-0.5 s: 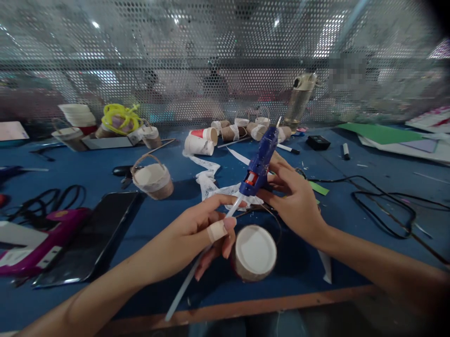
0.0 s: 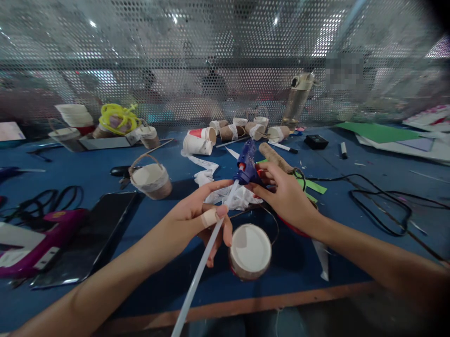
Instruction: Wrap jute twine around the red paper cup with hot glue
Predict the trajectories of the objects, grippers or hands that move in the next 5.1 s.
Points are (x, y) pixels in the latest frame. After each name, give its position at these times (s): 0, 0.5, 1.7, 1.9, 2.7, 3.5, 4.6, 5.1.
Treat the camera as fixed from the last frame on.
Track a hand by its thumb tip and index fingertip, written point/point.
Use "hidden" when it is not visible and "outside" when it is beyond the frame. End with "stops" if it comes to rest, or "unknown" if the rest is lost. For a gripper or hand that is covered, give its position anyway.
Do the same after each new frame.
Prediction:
blue hot glue gun: (248, 163) (251, 159) (301, 186) (297, 194) (296, 214) stops
long white glue stick: (205, 257) (230, 248) (372, 182) (369, 189) (369, 211) (368, 217) (372, 224) (374, 225)
red paper cup partly wrapped in twine: (250, 251) (250, 251) (218, 208) (215, 207) stops
left hand: (229, 203)/(233, 185) (229, 205)/(233, 194) (209, 188)/(221, 186) (209, 187)/(220, 184) (213, 190)/(221, 188) (214, 192)/(217, 185) (214, 190)/(218, 183) (208, 189)/(219, 183)
right hand: (246, 185)/(251, 172) (250, 176)/(251, 172) (279, 198)/(290, 219) (273, 207)/(276, 219) (275, 221)/(291, 229) (276, 219)/(293, 226) stops

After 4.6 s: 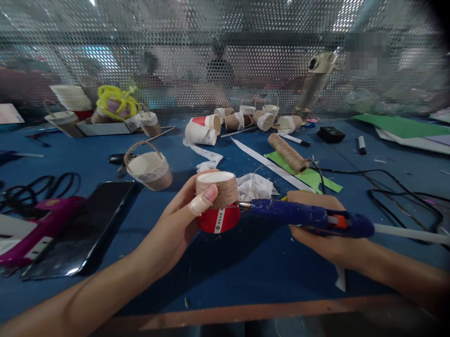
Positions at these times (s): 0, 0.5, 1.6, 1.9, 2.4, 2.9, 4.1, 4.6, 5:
blue hot glue gun: (311, 217) (310, 218) (313, 219) (311, 214) (312, 222) (333, 198) (324, 190) (315, 184) (309, 184)
long white glue stick: (412, 234) (415, 235) (419, 238) (418, 235) (419, 242) (436, 223) (428, 231) (422, 218) (422, 220)
red paper cup partly wrapped in twine: (218, 202) (217, 203) (219, 202) (218, 202) (222, 203) (222, 203) (232, 209) (238, 210) (243, 212)
left hand: (218, 184)/(222, 176) (211, 182)/(223, 176) (209, 180)/(220, 173) (207, 178)/(219, 174) (211, 182)/(219, 172) (212, 180)/(222, 174) (229, 187)/(231, 180) (228, 190)/(236, 182) (229, 191)/(240, 184)
right hand: (289, 222)/(309, 231) (289, 221)/(310, 230) (290, 222)/(307, 231) (290, 217)/(311, 228) (289, 226)/(307, 234) (289, 202)/(302, 212) (275, 205)/(293, 213) (272, 201)/(288, 210) (270, 201)/(283, 214)

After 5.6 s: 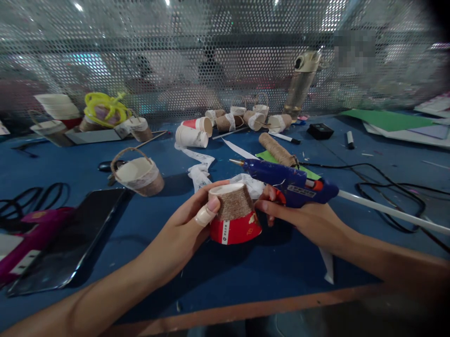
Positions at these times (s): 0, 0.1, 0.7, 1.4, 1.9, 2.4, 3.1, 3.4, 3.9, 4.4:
blue hot glue gun: (290, 183) (290, 183) (288, 189) (304, 204) (304, 209) (306, 223) (307, 220) (304, 214) (305, 215) (311, 193)
long white glue stick: (394, 213) (393, 213) (392, 224) (400, 225) (395, 220) (403, 243) (401, 237) (400, 230) (400, 232) (405, 222)
red paper cup partly wrapped in twine: (234, 213) (234, 214) (232, 216) (212, 210) (203, 205) (209, 205) stops
left hand: (218, 196)/(229, 187) (218, 197)/(229, 186) (226, 203)/(231, 187) (203, 186)/(224, 186) (190, 186)/(211, 183) (206, 191)/(216, 177) (199, 187)/(216, 179) (192, 183)/(210, 174) (196, 186)/(214, 177) (198, 187)/(215, 184)
right hand: (258, 203)/(271, 208) (257, 203)/(271, 206) (255, 205)/(267, 210) (264, 216)/(267, 214) (274, 214)/(290, 224) (278, 225)/(296, 231) (279, 220)/(294, 229) (282, 216)/(300, 225) (281, 216)/(293, 226) (272, 200)/(288, 208)

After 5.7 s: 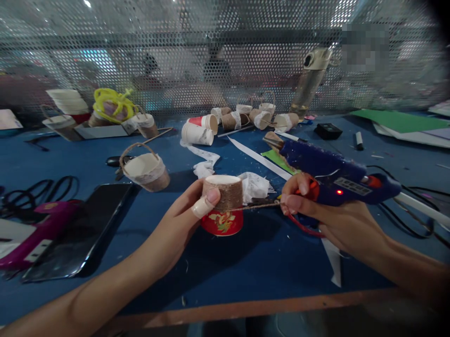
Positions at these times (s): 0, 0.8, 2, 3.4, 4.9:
blue hot glue gun: hidden (317, 178) (305, 184) (299, 187) (313, 209)
long white glue stick: hidden (414, 212) (412, 221) (405, 220) (413, 219)
red paper cup partly wrapped in twine: (223, 205) (230, 211) (242, 221) (227, 218) (216, 205)
left hand: (218, 189)/(227, 182) (215, 188)/(234, 183) (224, 197)/(246, 195) (219, 188)/(238, 191) (209, 182)/(230, 179)

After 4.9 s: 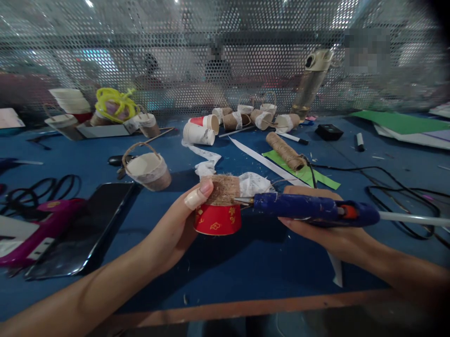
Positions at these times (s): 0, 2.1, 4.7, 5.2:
red paper cup partly wrapped in twine: (218, 205) (220, 206) (230, 223) (230, 222)
left hand: (211, 181)/(232, 179) (212, 185)/(229, 179) (232, 203)/(242, 191) (231, 203)/(241, 189)

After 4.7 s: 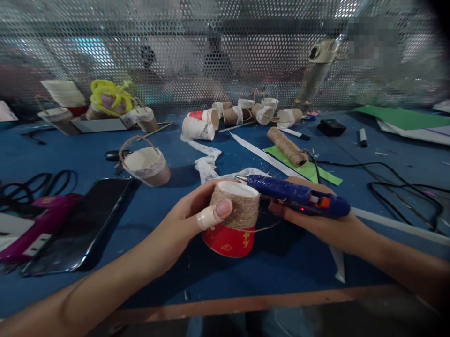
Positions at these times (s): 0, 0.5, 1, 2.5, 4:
blue hot glue gun: hidden hidden (305, 189) (311, 190) (315, 190)
long white glue stick: hidden hidden (404, 225) (421, 233) (422, 229)
red paper cup partly wrapped in twine: (231, 219) (231, 218) (230, 214) (244, 214) (222, 198)
strand of jute twine: hidden hidden (268, 220) (269, 208) (256, 201)
left hand: (233, 198)/(243, 187) (232, 198)/(242, 185) (228, 196)/(240, 187) (237, 204)/(249, 184) (220, 184)/(232, 174)

